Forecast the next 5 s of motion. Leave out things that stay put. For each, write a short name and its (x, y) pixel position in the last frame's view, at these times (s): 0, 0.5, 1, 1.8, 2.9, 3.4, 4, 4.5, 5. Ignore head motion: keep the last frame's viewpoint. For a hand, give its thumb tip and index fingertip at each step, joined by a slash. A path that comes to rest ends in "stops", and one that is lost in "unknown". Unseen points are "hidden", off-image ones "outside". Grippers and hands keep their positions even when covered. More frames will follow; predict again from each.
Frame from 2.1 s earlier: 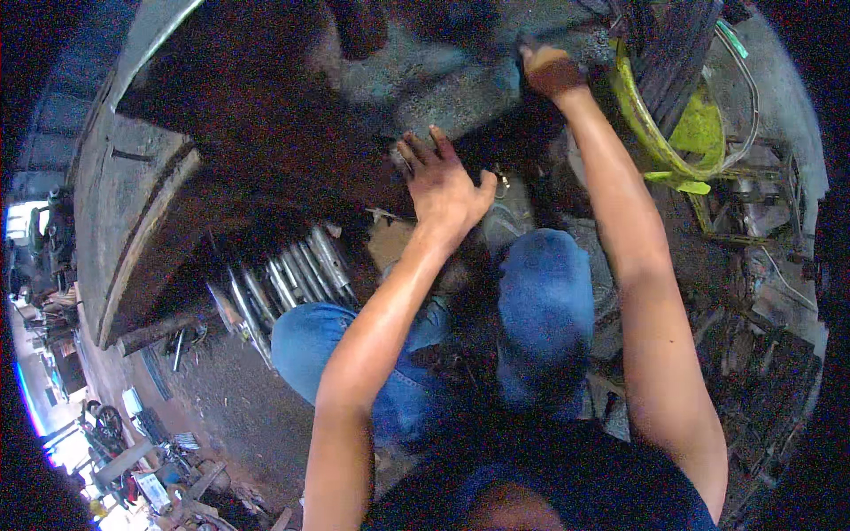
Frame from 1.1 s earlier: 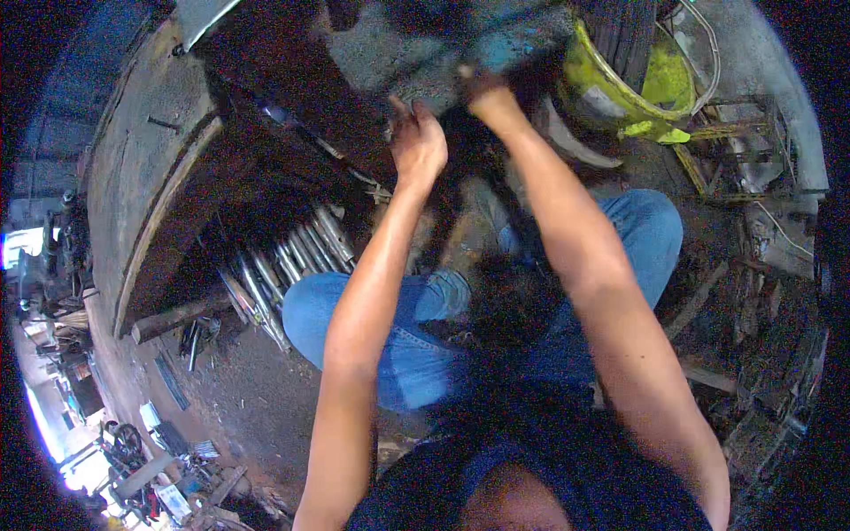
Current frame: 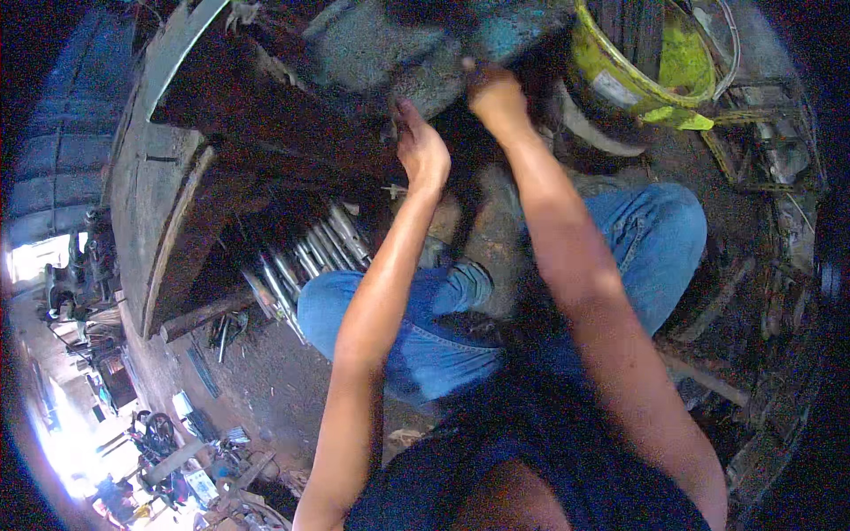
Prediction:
small dark hand brush: (471, 57) (423, 54) (498, 15) (500, 19) (482, 21) (475, 35) (438, 43) (483, 36) (484, 47)
left hand: (404, 104)/(400, 114) (403, 112)/(399, 116) (395, 108)/(402, 122) (400, 109)/(389, 110) (401, 113)/(402, 121) (407, 114)/(402, 117) (412, 123)/(391, 111) (415, 117)/(391, 109) (416, 115)/(402, 116)
right hand: (477, 60)/(487, 63) (435, 58)/(445, 57) (474, 33)/(488, 32) (469, 37)/(474, 34) (465, 41)/(474, 37) (464, 50)/(473, 50) (432, 57)/(448, 55) (476, 50)/(494, 40) (483, 53)/(504, 42)

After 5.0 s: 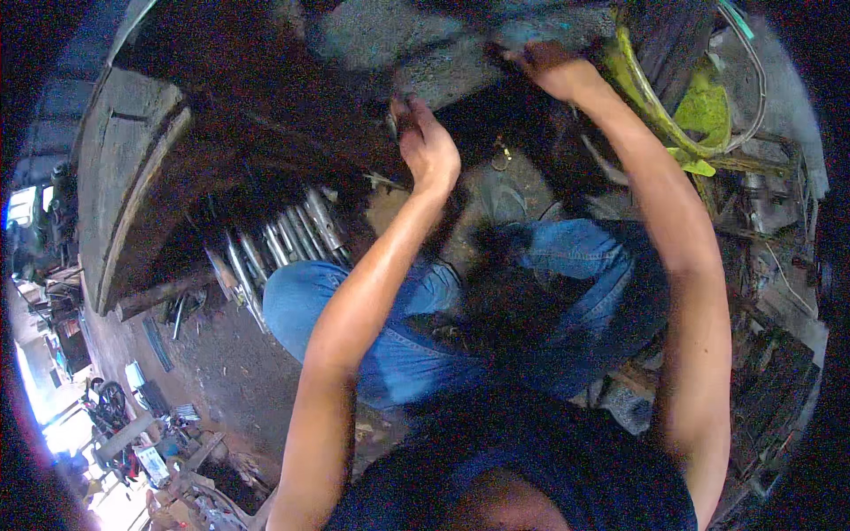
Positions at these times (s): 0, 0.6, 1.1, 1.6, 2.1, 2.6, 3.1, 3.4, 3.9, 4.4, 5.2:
small dark hand brush: (505, 49) (445, 68) (444, 58) (430, 46) (417, 29) (369, 73) (354, 57) (339, 69) (354, 44) (349, 54) hidden
left hand: (419, 106)/(401, 104) (410, 105)/(394, 105) (411, 121)/(389, 101) (395, 109)/(394, 98) (401, 112)/(394, 100) (392, 116)/(387, 100) (389, 121)/(380, 107) (389, 123)/(387, 113) (390, 116)/(388, 108) (403, 120)/(396, 120) (407, 133)/(397, 102)
right hand: (504, 54)/(525, 48) (456, 76)/(476, 65) (450, 65)/(473, 53) (429, 60)/(460, 46) (412, 43)/(444, 44) (378, 81)/(399, 68) (357, 65)/(372, 55) (359, 67)/(355, 60) (358, 56)/(363, 47) (357, 63)/(356, 55) (325, 49)/(340, 43)

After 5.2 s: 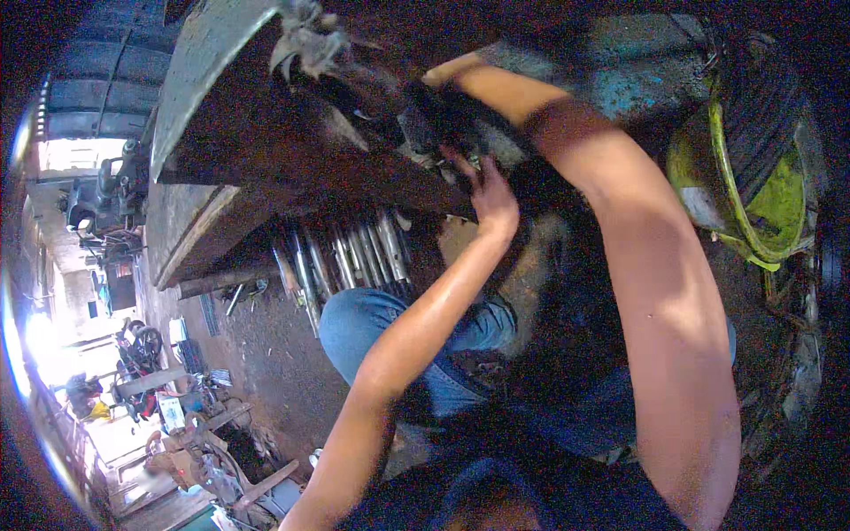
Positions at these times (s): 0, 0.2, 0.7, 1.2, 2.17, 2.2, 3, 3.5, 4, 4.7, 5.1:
small dark hand brush: hidden hidden hidden hidden (446, 81) (444, 81) (470, 72) (534, 58) (540, 107) (536, 95) (513, 103)
left hand: (487, 178)/(480, 144) (488, 173)/(482, 143) (481, 164)/(468, 149) (495, 167)/(491, 148) (502, 172)/(487, 145) (501, 174)/(487, 147) (489, 160)/(479, 134) (509, 143)/(462, 131) (505, 133)/(460, 119) (483, 136)/(466, 122) (479, 136)/(472, 127)
right hand: (412, 73)/(427, 67) (444, 91)/(435, 84) (455, 97)/(433, 88) (466, 98)/(465, 98) (458, 103)/(460, 98) (449, 109)/(449, 103) (474, 84)/(490, 79) (518, 60)/(543, 50) (541, 128)/(546, 109) (536, 117)/(538, 92) (525, 127)/(518, 103)

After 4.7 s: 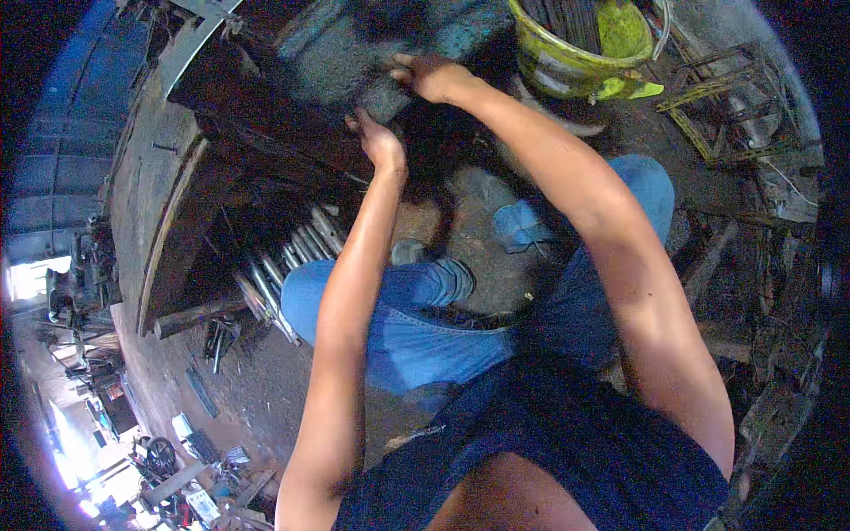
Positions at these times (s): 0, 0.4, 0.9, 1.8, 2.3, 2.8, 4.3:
small dark hand brush: (390, 64) (378, 78) (410, 70) (465, 27) (419, 45) (422, 30) (427, 9)
left hand: (361, 106)/(350, 107) (362, 112)/(359, 112) (363, 108)/(362, 116) (385, 103)/(361, 113) (406, 101)/(379, 113) (417, 104)/(375, 106) (435, 105)/(383, 94)
right hand: (394, 77)/(394, 62) (392, 90)/(384, 77) (423, 78)/(419, 73) (462, 41)/(471, 29) (431, 44)/(432, 23) (423, 42)/(429, 26) (421, 11)/(433, 14)

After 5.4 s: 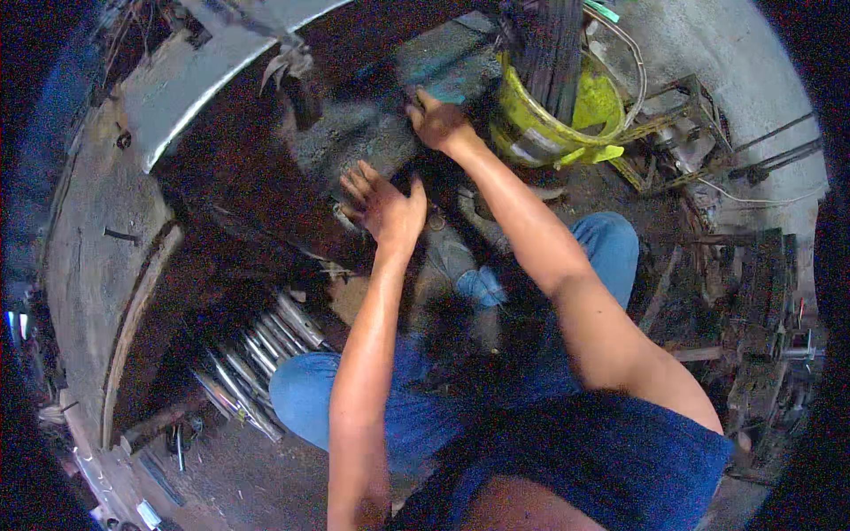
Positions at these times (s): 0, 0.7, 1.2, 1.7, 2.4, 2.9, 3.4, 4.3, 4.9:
small dark hand brush: (412, 96) (386, 128) (416, 110) (435, 96) (449, 84) (430, 92) (377, 108) (418, 61) (366, 93)
right hand: (410, 106)/(420, 89) (401, 145)/(407, 116) (417, 120)/(418, 100) (419, 116)/(428, 95) (442, 100)/(444, 78) (420, 104)/(426, 83) (383, 126)/(389, 111) (409, 75)/(413, 76) (376, 96)/(383, 98)

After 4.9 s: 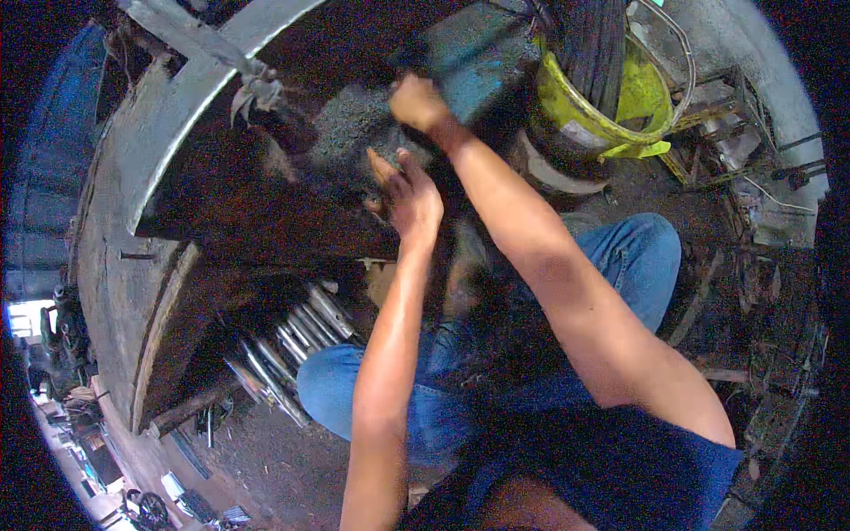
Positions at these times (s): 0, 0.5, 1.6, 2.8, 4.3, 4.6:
small dark hand brush: (397, 78) (401, 77) (500, 94) (496, 96) (470, 125) (496, 102)
left hand: (406, 158)/(371, 158) (402, 155)/(367, 157) (425, 177)/(380, 152) (424, 168)/(371, 151) stops
right hand: (408, 82)/(416, 84) (398, 85)/(407, 87) (487, 113)/(488, 108) (493, 124)/(494, 127) (472, 151)/(477, 152) (481, 123)/(484, 120)

